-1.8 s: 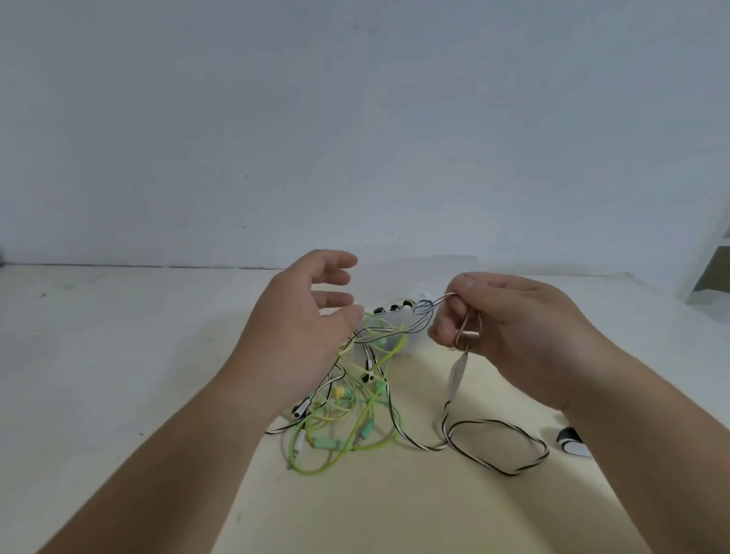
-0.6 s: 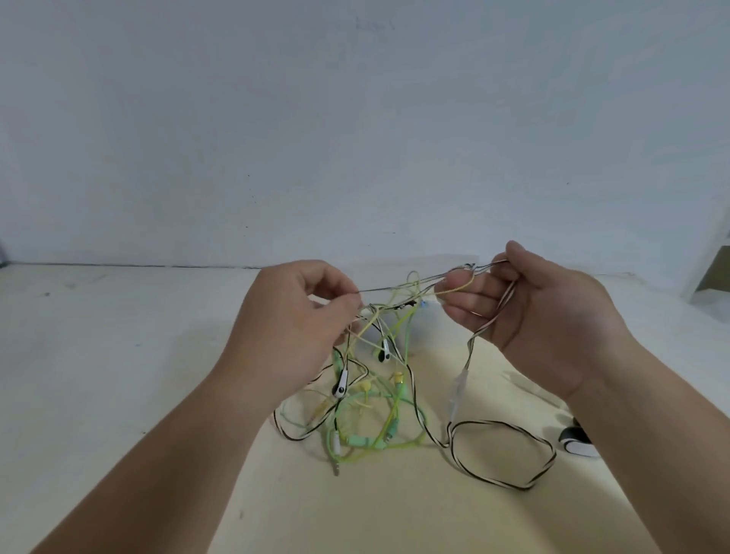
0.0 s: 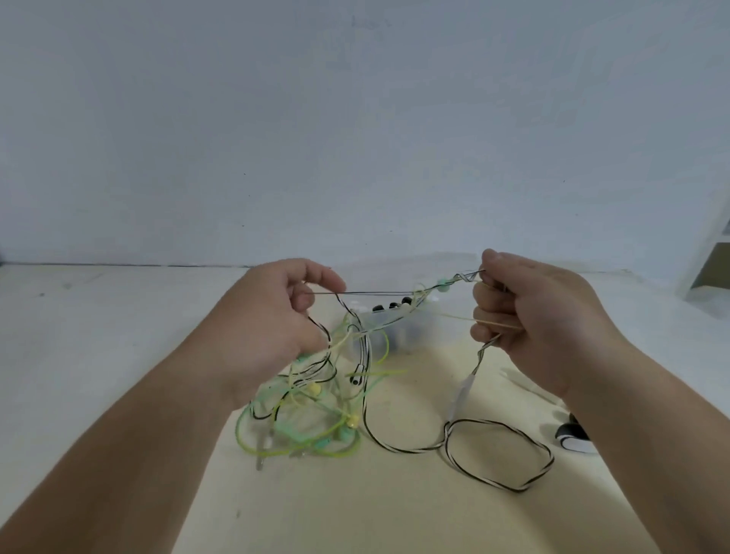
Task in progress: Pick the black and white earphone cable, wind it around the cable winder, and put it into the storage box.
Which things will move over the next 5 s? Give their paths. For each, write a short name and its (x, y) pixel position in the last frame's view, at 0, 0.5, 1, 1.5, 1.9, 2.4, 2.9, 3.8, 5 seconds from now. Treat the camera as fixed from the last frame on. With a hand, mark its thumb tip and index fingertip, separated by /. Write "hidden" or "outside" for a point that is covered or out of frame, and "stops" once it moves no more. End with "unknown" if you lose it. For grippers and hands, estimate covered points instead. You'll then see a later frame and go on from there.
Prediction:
black and white earphone cable: (445, 400) (446, 401) (445, 403) (446, 403) (447, 402) (455, 397) (474, 395) (452, 398) (451, 430)
tangled green and yellow earphones: (319, 406) (331, 418) (325, 426) (334, 426) (345, 423) (352, 419) (326, 399) (347, 415) (343, 412)
left hand: (315, 346)/(344, 294) (359, 324)/(376, 335) (358, 334)/(335, 367) (345, 287)/(341, 313) (315, 311)/(299, 325) (369, 328)/(367, 346) (278, 261)/(300, 280) (396, 317)/(407, 318) (391, 307)/(394, 312)
right hand: (478, 256)/(499, 281) (483, 254)/(504, 283) (461, 264)/(490, 287) (466, 265)/(487, 290) (491, 248)/(507, 273) (497, 238)/(506, 260) (536, 240)/(532, 257) (478, 253)/(466, 275) (392, 317)/(390, 334)

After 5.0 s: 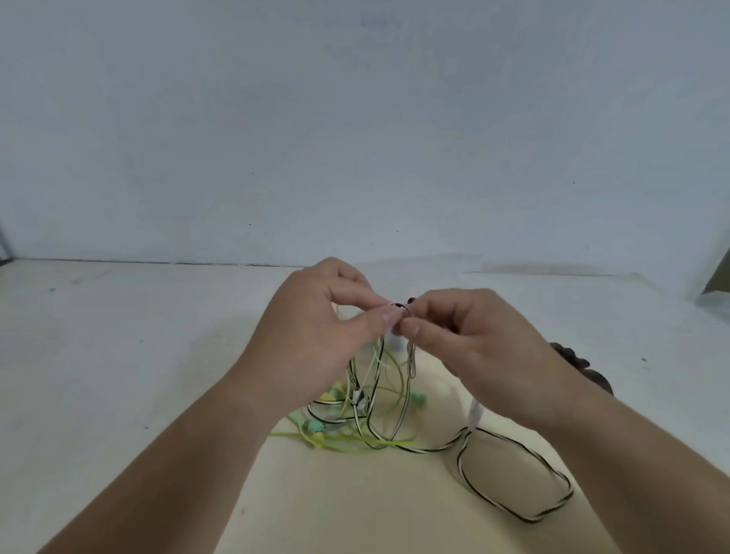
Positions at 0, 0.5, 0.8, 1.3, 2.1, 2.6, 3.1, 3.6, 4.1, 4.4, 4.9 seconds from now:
black and white earphone cable: (456, 432) (460, 422) (459, 423) (457, 427) (459, 416) (451, 381) (461, 376) (447, 385) (434, 394) (435, 394) (431, 423)
tangled green and yellow earphones: (348, 411) (356, 416) (356, 411) (346, 407) (340, 405) (338, 406) (353, 419) (332, 407) (328, 398) (333, 397) (340, 416)
left hand: (398, 307)/(400, 312) (416, 318)/(395, 317) (369, 305)/(374, 315) (343, 300)/(338, 283) (292, 304)/(296, 291) (318, 276)/(319, 277) (404, 341)/(411, 329) (394, 301)/(347, 327) (300, 235)/(326, 253) (304, 250)/(292, 269) (398, 329)/(380, 343)
right hand: (398, 317)/(396, 334) (437, 287)/(416, 307) (444, 309)/(448, 336) (442, 310)/(446, 335) (473, 269)/(459, 275) (489, 254)/(477, 252) (504, 244)/(496, 236) (496, 263)/(492, 253) (426, 351)/(428, 372) (440, 336)/(482, 346) (414, 379)/(381, 348)

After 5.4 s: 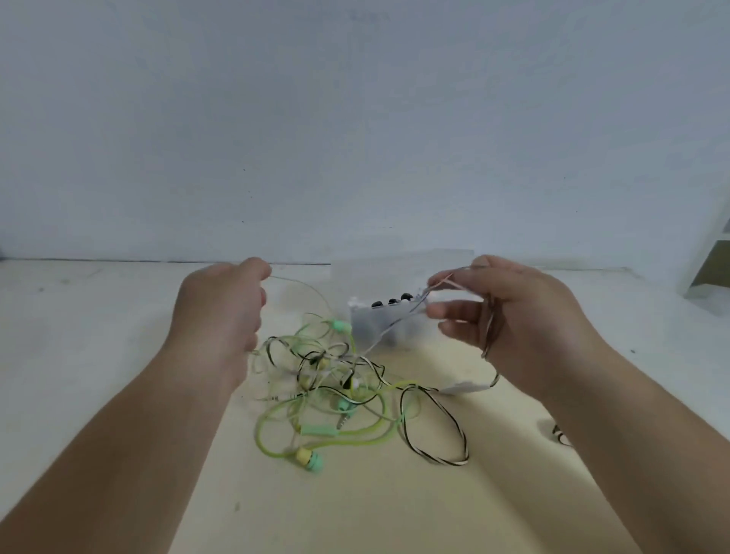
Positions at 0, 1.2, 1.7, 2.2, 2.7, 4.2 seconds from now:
black and white earphone cable: (428, 386) (431, 385) (436, 395) (427, 386) (453, 365) (408, 375)
tangled green and yellow earphones: (325, 394) (304, 371) (303, 425) (343, 416) (348, 423) (336, 420)
left hand: (265, 268)/(257, 282) (309, 300)/(301, 294) (405, 337)/(393, 296) (360, 289)/(372, 307) (375, 314)/(355, 306) (357, 247)/(380, 283)
right hand: (447, 286)/(472, 287) (443, 369)/(445, 354) (435, 282)/(423, 316) (459, 265)/(437, 291) (448, 275)/(422, 293) (389, 338)/(375, 325)

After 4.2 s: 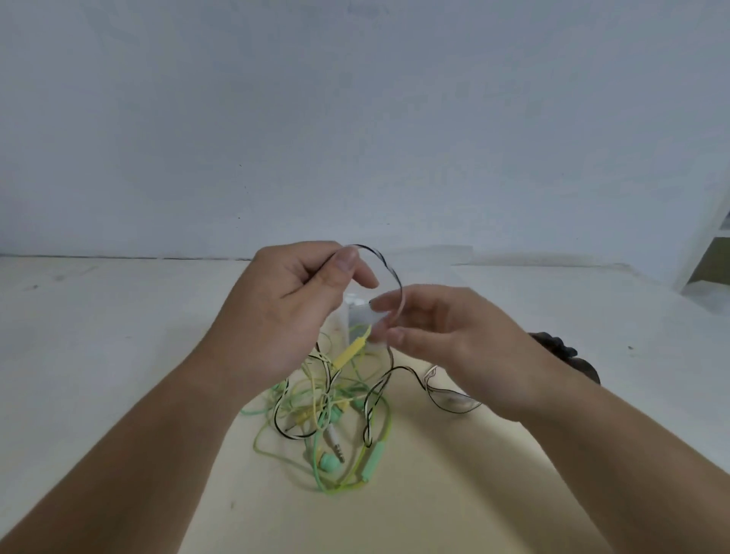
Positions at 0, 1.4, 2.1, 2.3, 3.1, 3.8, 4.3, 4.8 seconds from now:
black and white earphone cable: (405, 371) (438, 376) (455, 382) (431, 400) (420, 426) (440, 412) (464, 434) (426, 439)
tangled green and yellow earphones: (331, 417) (282, 442) (280, 400) (291, 436) (297, 442) (256, 370) stops
left hand: (353, 242)/(377, 278) (361, 313)/(368, 296) (321, 295)/(311, 319) (363, 325)/(365, 333) (373, 338)/(366, 333) (347, 324)/(351, 245) (462, 399)/(466, 370) (433, 360)/(404, 382)
right hand: (386, 334)/(372, 321) (414, 284)/(419, 300) (434, 300)/(438, 290) (367, 335)/(363, 333) (360, 370)/(387, 390) (489, 295)/(497, 313) (503, 418)/(494, 404) (483, 310)/(472, 307)

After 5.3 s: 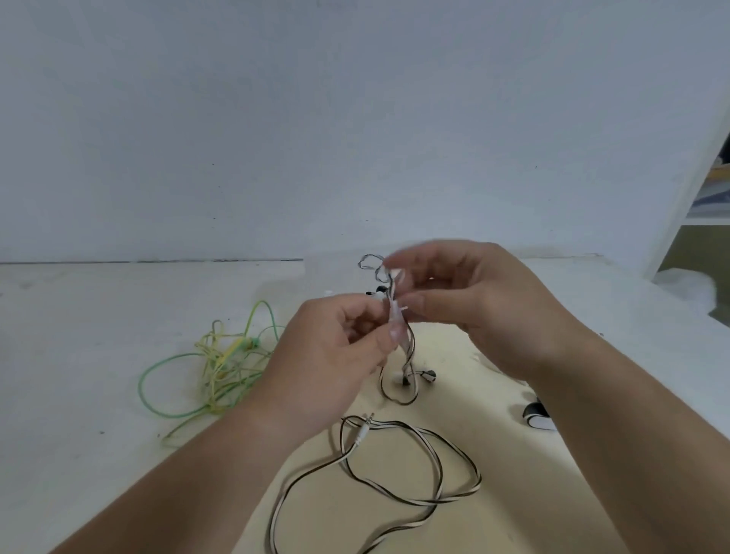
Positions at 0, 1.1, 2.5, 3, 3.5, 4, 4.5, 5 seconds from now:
black and white earphone cable: (394, 428) (369, 406) (448, 409) (518, 394) (498, 387) (422, 409) (419, 416) (420, 421)
black cable winder: (539, 354) (539, 354) (539, 354) (539, 354) (486, 319) (360, 295) (372, 301) (366, 291)
left hand: (406, 323)/(406, 336) (253, 259)/(267, 263) (346, 265)/(365, 296) unknown
right hand: (408, 309)/(391, 278) (469, 239)/(459, 247) (485, 231)/(481, 260) (543, 230)/(514, 264) (525, 228)/(495, 263) (419, 304)/(414, 338) (413, 299)/(406, 330) (405, 286)/(416, 334)

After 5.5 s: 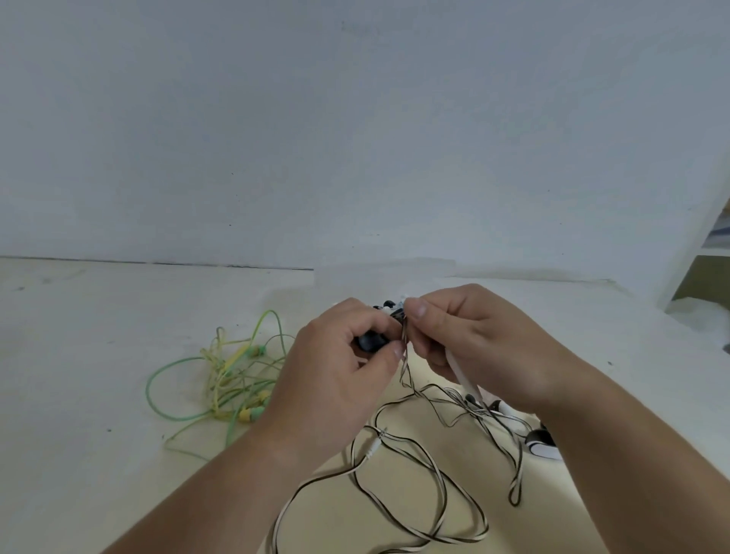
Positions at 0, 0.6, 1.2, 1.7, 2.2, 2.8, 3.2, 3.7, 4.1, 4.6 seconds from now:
black and white earphone cable: (420, 440) (425, 429) (424, 431) (422, 439) (424, 436) (413, 435) (425, 389) (409, 432) (406, 441) (399, 441)
black cable winder: (375, 337) (392, 334) (389, 341) (396, 355) (394, 329) (353, 332) (339, 317) (354, 342) (357, 342) (381, 335)
left hand: (402, 342)/(407, 344) (391, 319)/(388, 323) (434, 357)/(395, 336) (406, 372)/(399, 352) (410, 328)/(389, 270) (352, 307)/(374, 293) (339, 295)/(355, 296) (370, 327)/(382, 328) (386, 316)/(390, 316) (379, 330)/(379, 316)
right hand: (404, 302)/(433, 354) (407, 305)/(450, 338) (407, 308)/(431, 343) (406, 312)/(409, 348) (401, 294)/(411, 331) (521, 241)/(524, 258) (573, 239)/(571, 248) (439, 283)/(431, 292) (392, 324)/(399, 361) (409, 326)/(432, 365)

